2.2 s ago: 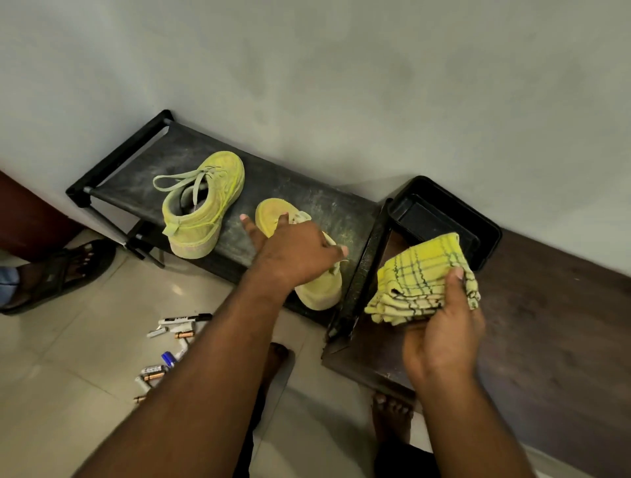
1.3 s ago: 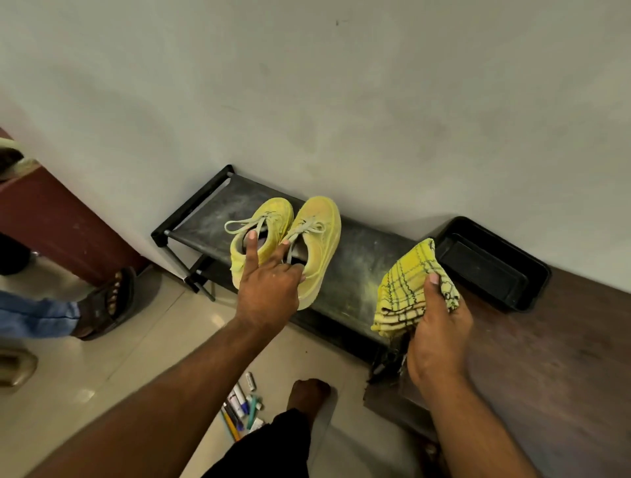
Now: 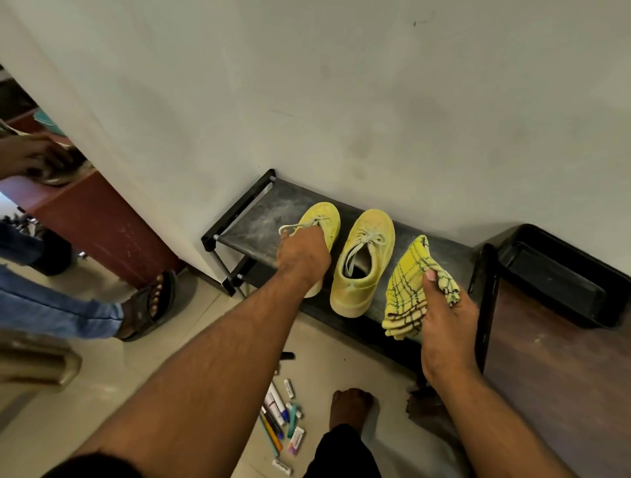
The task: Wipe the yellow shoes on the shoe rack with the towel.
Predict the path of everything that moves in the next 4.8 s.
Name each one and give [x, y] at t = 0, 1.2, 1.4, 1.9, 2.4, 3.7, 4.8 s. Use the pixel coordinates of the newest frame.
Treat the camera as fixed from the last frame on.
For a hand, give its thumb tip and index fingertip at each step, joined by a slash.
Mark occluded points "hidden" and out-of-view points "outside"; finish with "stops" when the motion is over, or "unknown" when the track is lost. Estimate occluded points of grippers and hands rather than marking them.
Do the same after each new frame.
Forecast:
yellow sneaker: [314, 241] [422, 316] [427, 316] [421, 316] [423, 306] [414, 313] [413, 308]
yellow checked towel: [416, 287] [514, 289] [457, 315] [445, 316] [431, 323] [437, 315] [420, 341]
left hand: [320, 245]/[311, 240] [409, 309]/[407, 316] [411, 278]/[413, 297] [399, 276]/[412, 294] [395, 270]/[414, 289] [400, 308]/[395, 306] [401, 302]/[391, 300]
right hand: [428, 271]/[423, 264] [506, 293]/[520, 258] [462, 333]/[446, 297] [458, 348]/[438, 299] [436, 359]/[412, 325] [444, 347]/[419, 311] [405, 371]/[400, 343]

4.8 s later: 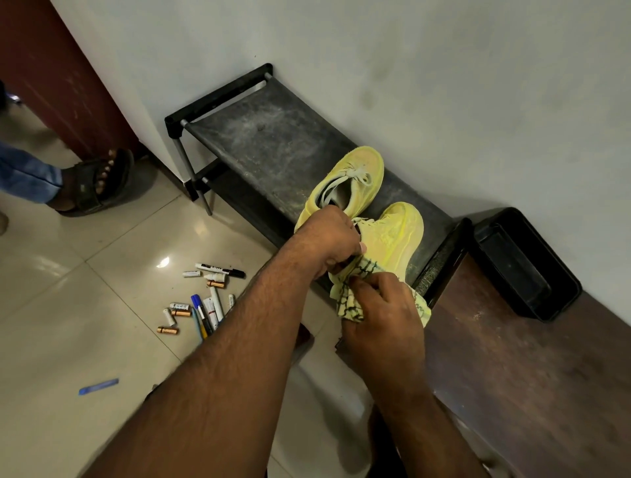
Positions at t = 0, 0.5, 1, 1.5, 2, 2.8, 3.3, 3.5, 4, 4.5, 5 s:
yellow checked towel: [373, 288] [382, 286] [405, 291] [384, 289] [388, 279] [399, 272] [408, 278] [399, 278] [398, 279] [391, 284] [403, 290]
left hand: [367, 247]/[358, 243] [369, 244]/[360, 241] [366, 245]/[356, 241] [354, 241]/[350, 240] [363, 243]/[354, 239] [364, 244]/[356, 241] [366, 248]/[355, 242] [365, 248]/[356, 243] [370, 247]/[364, 247] [366, 244]/[362, 244] [348, 240]/[348, 236]
right hand: [348, 311]/[352, 285] [371, 304]/[372, 280] [398, 297]/[395, 277] [372, 310]/[362, 292] [378, 300]/[369, 275] [396, 291]/[388, 259] [405, 288]/[395, 261] [396, 291]/[389, 258] [387, 285]/[387, 257] [384, 288]/[383, 255] [407, 308]/[384, 268]

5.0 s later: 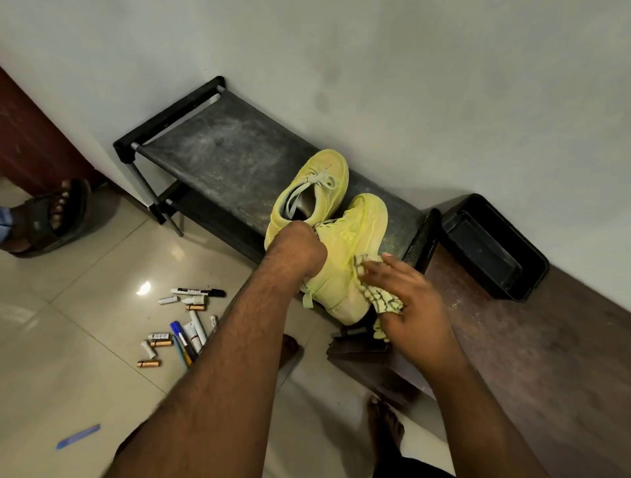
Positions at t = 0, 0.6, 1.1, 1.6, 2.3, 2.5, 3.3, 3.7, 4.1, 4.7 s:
yellow sneaker: [347, 258] [350, 252] [350, 253] [352, 257] [350, 257] [351, 258] [354, 259] [358, 280] [353, 282] [348, 284]
yellow checked towel: [378, 291] [360, 300] [353, 301] [383, 317] [392, 305] [394, 291] [384, 276] [405, 274] [411, 269] [379, 288]
left hand: [319, 247]/[319, 242] [319, 244]/[318, 244] [323, 245]/[320, 246] [326, 241]/[321, 237] [324, 243]/[319, 240] [326, 244]/[323, 240] [324, 246]/[329, 238] [329, 261]/[346, 261] [319, 261]/[332, 259] [314, 258]/[328, 259]
right hand: [384, 309]/[356, 271] [331, 333]/[323, 312] [333, 353]/[325, 341] [349, 357]/[353, 344] [370, 321]/[357, 302] [389, 317]/[374, 279] [384, 282]/[376, 249] [407, 301]/[388, 266] [405, 298]/[387, 270] [374, 316]/[351, 299]

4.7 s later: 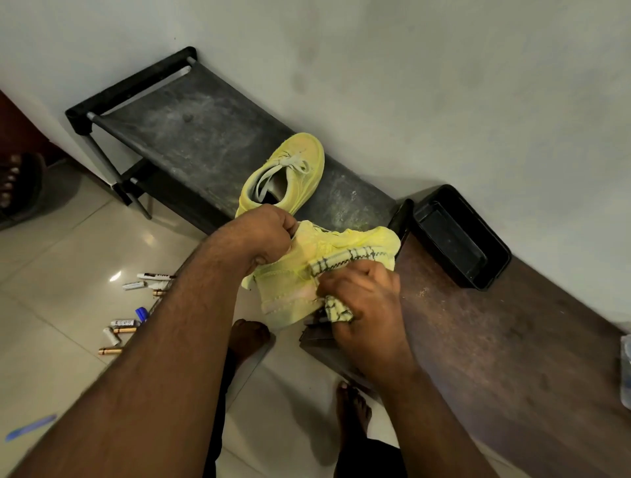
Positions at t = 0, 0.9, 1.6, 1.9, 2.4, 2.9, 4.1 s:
yellow checked towel: [346, 274] [343, 274] [363, 259] [380, 256] [350, 262] [364, 255] [359, 269]
left hand: [283, 243]/[297, 244] [287, 243]/[299, 241] [300, 251]/[315, 247] [303, 251]/[320, 247] [301, 248]/[316, 244] [315, 251]/[324, 254] [317, 237]/[310, 240]
right hand: [340, 302]/[318, 284] [340, 305]/[315, 289] [358, 290]/[335, 262] [367, 284]/[348, 259] [347, 290]/[324, 260] [348, 274]/[362, 233] [351, 296]/[349, 246]

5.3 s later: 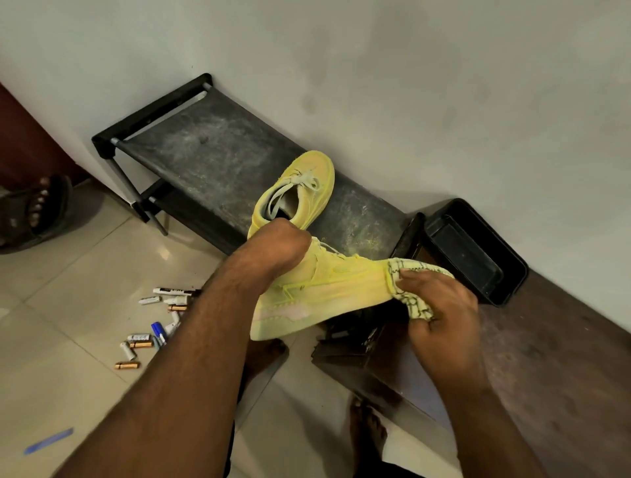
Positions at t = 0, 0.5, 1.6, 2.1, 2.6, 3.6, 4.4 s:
yellow sneaker: [320, 287] [321, 289] [323, 294] [332, 299] [332, 299] [335, 298] [315, 291]
yellow checked towel: [414, 284] [412, 286] [366, 304] [360, 328] [384, 336] [430, 298] [476, 267]
left hand: [299, 241]/[298, 246] [306, 237]/[303, 246] [328, 276]/[321, 281] [332, 294]/[324, 297] [329, 295]/[325, 300] [333, 290]/[332, 295] [300, 253]/[298, 257]
right hand: [418, 319]/[395, 280] [418, 302]/[402, 277] [366, 288]/[372, 267] [365, 290]/[363, 293] [378, 293]/[374, 294] [434, 271]/[436, 262] [461, 269]/[483, 245]

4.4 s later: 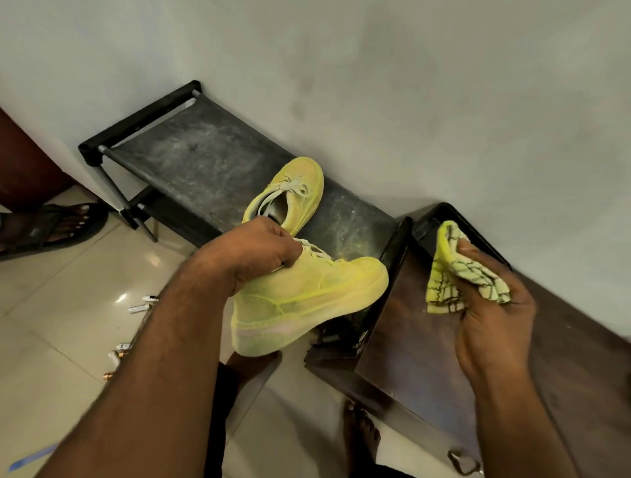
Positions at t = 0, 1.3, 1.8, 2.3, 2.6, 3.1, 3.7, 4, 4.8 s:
yellow sneaker: [304, 297] [293, 289] [300, 292] [296, 292] [310, 292] [306, 291] [361, 314] [357, 323] [352, 303]
yellow checked towel: [459, 270] [381, 272] [387, 275] [357, 279] [399, 271] [399, 270] [480, 325] [453, 338] [413, 333]
left hand: [289, 259]/[286, 263] [296, 240]/[298, 240] [306, 246]/[304, 244] [305, 243]/[301, 243] [313, 246]/[313, 249] [307, 245]/[313, 246] [350, 276]/[362, 274] [340, 284]/[334, 290] [336, 265]/[339, 271]
right hand: [445, 272]/[465, 249] [362, 306]/[362, 265] [362, 302]/[369, 266] [342, 307]/[335, 275] [377, 300]/[380, 260] [375, 307]/[380, 262] [458, 359]/[464, 305] [436, 375]/[430, 319] [407, 378]/[391, 348]

